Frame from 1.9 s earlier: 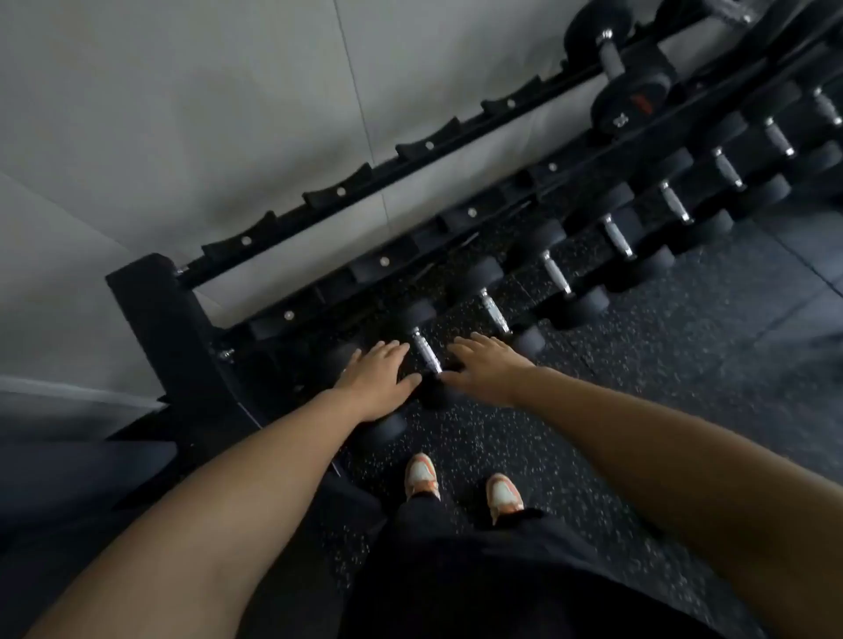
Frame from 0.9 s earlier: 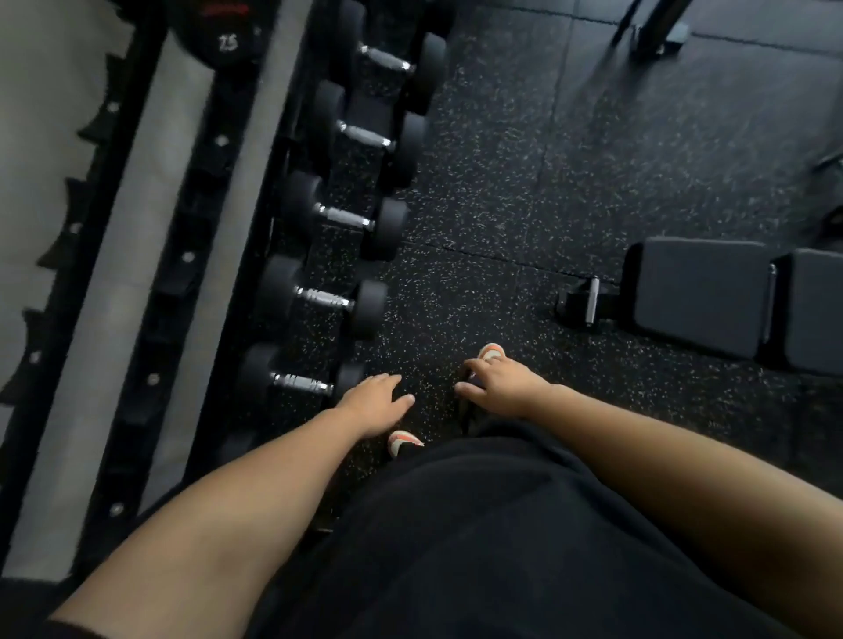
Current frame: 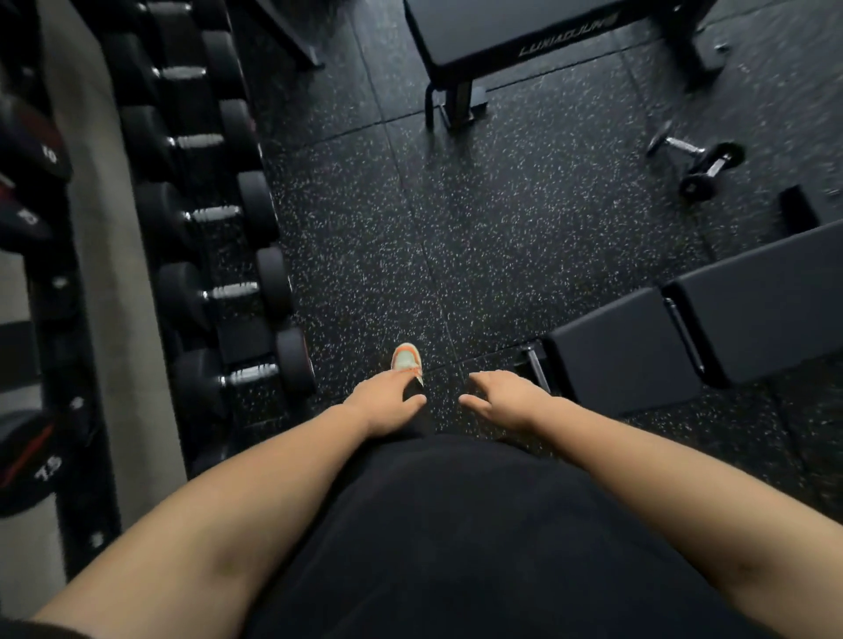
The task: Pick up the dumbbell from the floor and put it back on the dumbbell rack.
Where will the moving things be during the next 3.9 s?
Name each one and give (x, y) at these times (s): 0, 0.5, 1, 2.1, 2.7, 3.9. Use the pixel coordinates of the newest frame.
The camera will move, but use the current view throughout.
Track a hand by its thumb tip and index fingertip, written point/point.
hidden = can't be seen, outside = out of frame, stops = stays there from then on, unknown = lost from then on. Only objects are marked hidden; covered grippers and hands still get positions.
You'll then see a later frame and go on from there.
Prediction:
left hand: (423, 399)/(415, 384) (440, 243)/(433, 229) (542, 143)/(530, 136) outside (816, 38)/(802, 43) (695, 153)/(685, 152)
right hand: (462, 399)/(476, 377) (475, 250)/(491, 264) (578, 155)/(581, 180) outside/(793, 21) (827, 47)/(809, 79) (715, 162)/(710, 174)

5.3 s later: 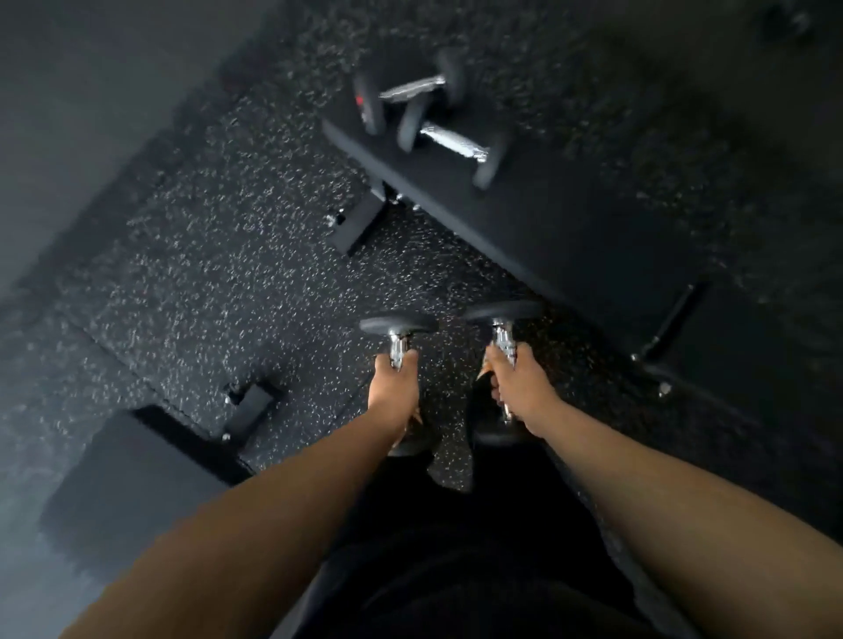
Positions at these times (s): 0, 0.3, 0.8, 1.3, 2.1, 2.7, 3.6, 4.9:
small black dumbbell with chrome handle: (399, 375) (492, 408) (743, 527) outside outside outside outside outside
small black dumbbell with chrome handle: (504, 372) (611, 465) outside outside outside outside outside outside
left hand: (411, 348)/(400, 360) (523, 388)/(499, 389) (806, 538)/(750, 523) outside outside outside outside outside
right hand: (489, 346)/(497, 354) (612, 434)/(607, 441) outside outside outside outside outside outside

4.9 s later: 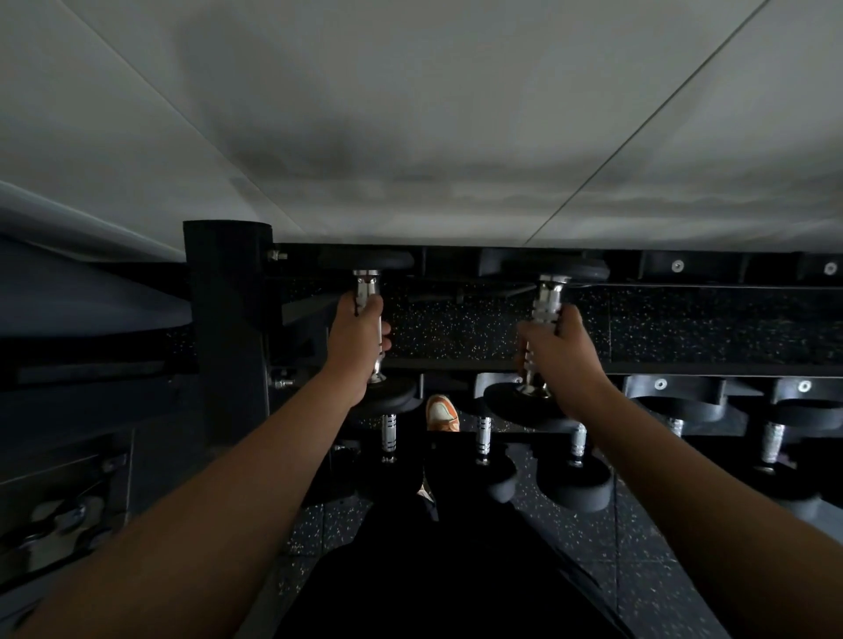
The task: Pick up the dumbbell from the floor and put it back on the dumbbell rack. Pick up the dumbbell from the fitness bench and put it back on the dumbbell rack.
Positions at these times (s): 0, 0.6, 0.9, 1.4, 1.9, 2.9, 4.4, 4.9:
left hand: (376, 295)/(382, 298) (378, 306)/(381, 305) (386, 315)/(378, 306) (415, 422)/(391, 363) (393, 582)/(408, 523) outside outside outside
right hand: (523, 322)/(534, 316) (514, 325)/(525, 317) (514, 329)/(530, 315) (467, 411)/(505, 369) (415, 618)/(458, 574) outside outside outside

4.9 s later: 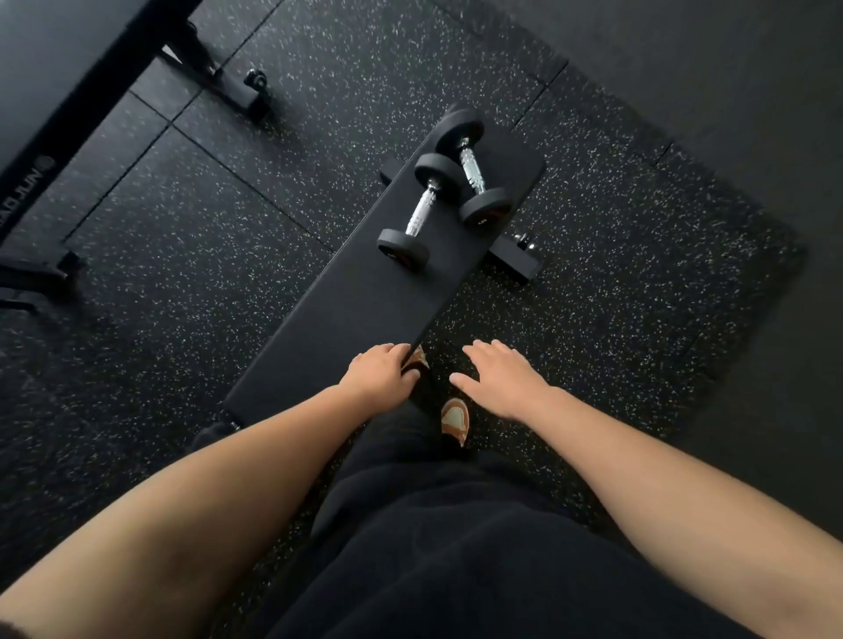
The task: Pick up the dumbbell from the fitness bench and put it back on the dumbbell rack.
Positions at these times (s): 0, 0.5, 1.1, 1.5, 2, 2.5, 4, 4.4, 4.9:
medium black dumbbell with chrome handle: (421, 212) (421, 212) (421, 212) (420, 214) (420, 214) (415, 223) outside outside outside
medium black dumbbell with chrome handle: (472, 170) (472, 170) (472, 170) (472, 171) (472, 175) (482, 179) (306, 609) outside outside
left hand: (415, 370)/(406, 351) (425, 258)/(417, 243) (440, 203)/(420, 191) (438, 193)/(429, 196) (437, 192)/(427, 200) (421, 192)/(417, 208) outside outside outside
right hand: (453, 373)/(468, 344) (454, 263)/(470, 249) (472, 176)/(483, 167) (462, 154)/(476, 156) (457, 161)/(466, 163) (463, 169)/(472, 168) outside/(293, 630) outside outside

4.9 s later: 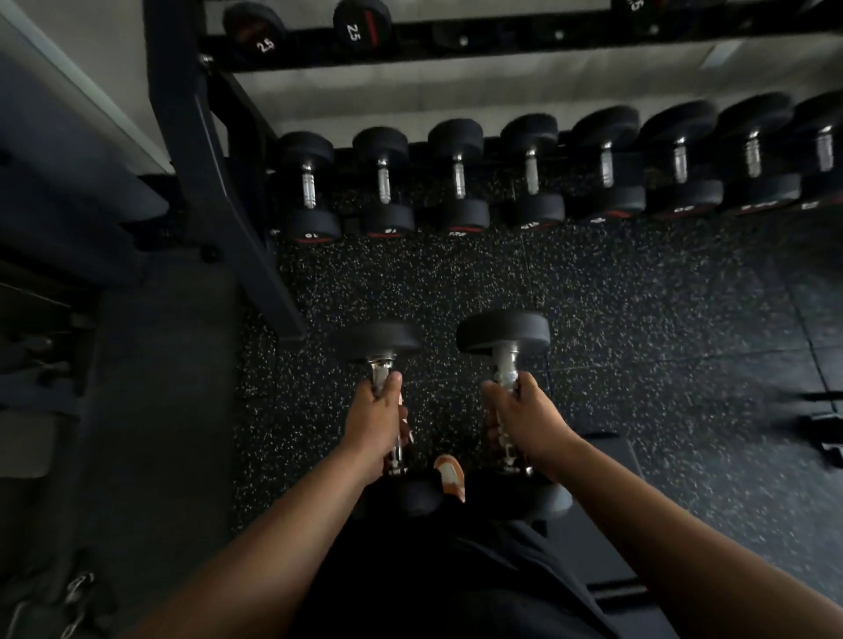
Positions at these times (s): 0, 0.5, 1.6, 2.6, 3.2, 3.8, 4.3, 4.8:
medium black dumbbell with chrome handle: (390, 416) (371, 251) (467, 45) outside outside stops
medium black dumbbell with chrome handle: (508, 411) (478, 245) (559, 28) outside outside outside stops
left hand: (396, 372)/(397, 383) (377, 210)/(379, 221) (472, 9)/(471, 22) outside outside outside outside outside
right hand: (485, 380)/(494, 387) (458, 215)/(465, 228) outside/(546, 20) outside outside outside outside outside

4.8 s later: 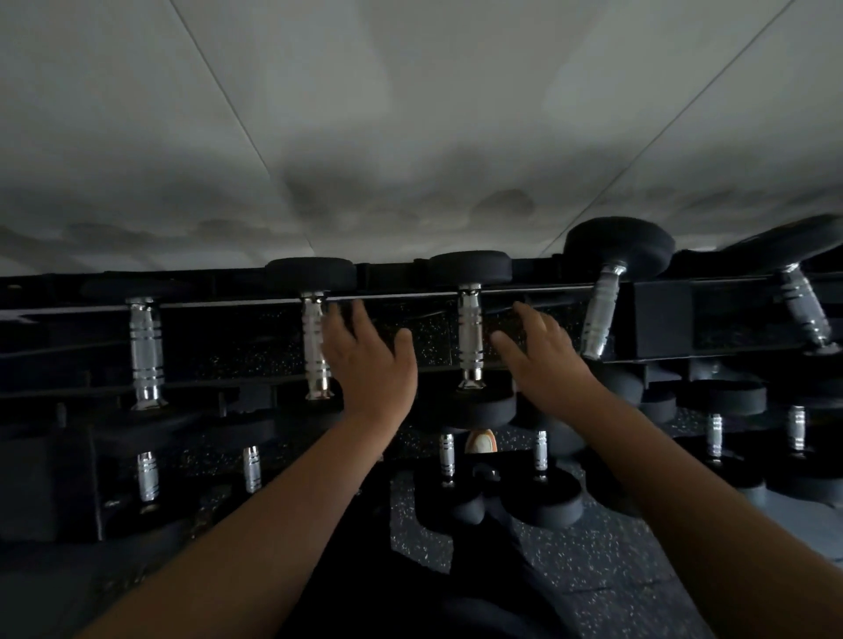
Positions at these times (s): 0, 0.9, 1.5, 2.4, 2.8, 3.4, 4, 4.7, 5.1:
black 7.5 dumbbell with chrome handle: (602, 312) (600, 318) (606, 317) (619, 329) stops
left hand: (401, 328)/(354, 300) (526, 349)/(497, 309) (527, 350)/(498, 313) (527, 351)/(496, 318) (526, 352)/(498, 320) (542, 362)/(506, 323) (736, 361)/(687, 315) (700, 342)/(657, 325) (702, 341)/(660, 321)
right hand: (495, 332)/(517, 300) (586, 282)/(592, 295) (594, 284)/(599, 296) (605, 303)/(614, 311) (604, 312)/(612, 310) (636, 385)/(647, 357) (803, 355)/(802, 328) (775, 282)/(772, 290) (771, 279)/(770, 289)

